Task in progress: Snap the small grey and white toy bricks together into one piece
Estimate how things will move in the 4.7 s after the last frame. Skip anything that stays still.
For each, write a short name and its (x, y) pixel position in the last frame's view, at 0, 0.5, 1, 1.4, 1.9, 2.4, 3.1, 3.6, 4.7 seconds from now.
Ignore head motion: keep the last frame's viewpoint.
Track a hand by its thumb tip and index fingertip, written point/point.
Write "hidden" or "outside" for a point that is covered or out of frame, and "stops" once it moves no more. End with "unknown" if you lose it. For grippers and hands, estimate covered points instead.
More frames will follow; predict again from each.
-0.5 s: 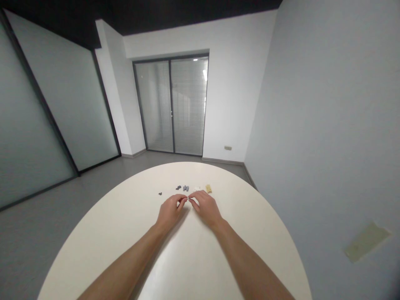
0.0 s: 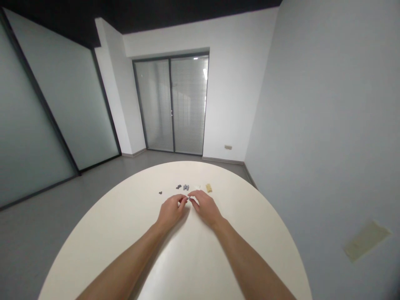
left hand: (186, 198)/(188, 202) (185, 200)/(188, 198) (186, 199)/(188, 198) (185, 199)/(188, 197) (185, 199)/(188, 195) (186, 199)/(187, 193) (187, 198)/(188, 195) (188, 199)/(189, 198) (182, 197)/(184, 198)

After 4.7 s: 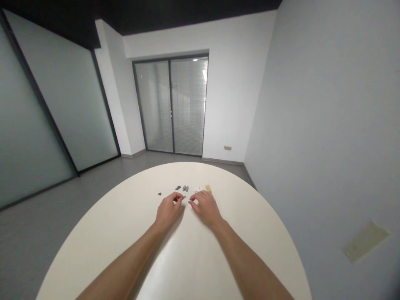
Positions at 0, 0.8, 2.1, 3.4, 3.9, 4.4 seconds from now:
small light grey toy brick: (184, 197) (175, 197) (184, 191) hidden hidden hidden
small dark grey toy brick piece: (159, 194) (159, 194) (159, 194) (165, 197) (186, 204) (186, 202)
left hand: (182, 199)/(184, 199) (174, 197)/(175, 198) (182, 193)/(183, 195) (165, 197)/(168, 198) (184, 206)/(189, 205) (187, 206)/(190, 202)

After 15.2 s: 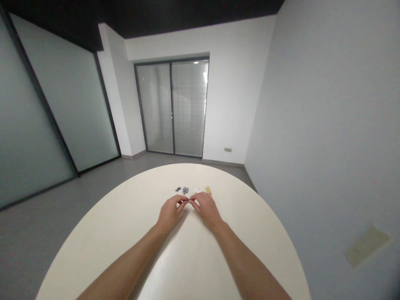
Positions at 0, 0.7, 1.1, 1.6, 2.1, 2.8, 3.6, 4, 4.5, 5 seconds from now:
small dark grey toy brick piece: (188, 200) (188, 200) (188, 200) (188, 200) (188, 199) (177, 194) (176, 190) stops
left hand: (187, 201)/(189, 201) (186, 201)/(189, 197) (187, 202)/(189, 200) (188, 202)/(189, 200) (188, 202)/(190, 199) (177, 194)/(178, 193) (174, 190)/(175, 190) (175, 190)/(178, 191) (179, 197)/(177, 186) (185, 214)/(186, 200)
right hand: (189, 201)/(190, 201) (189, 200)/(190, 201) (190, 201)/(189, 201) (191, 201)/(190, 202) (189, 203)/(189, 202) (189, 209)/(187, 208) (189, 208)/(188, 208) (190, 208)/(188, 208) (191, 208)/(190, 204) (188, 213)/(191, 198)

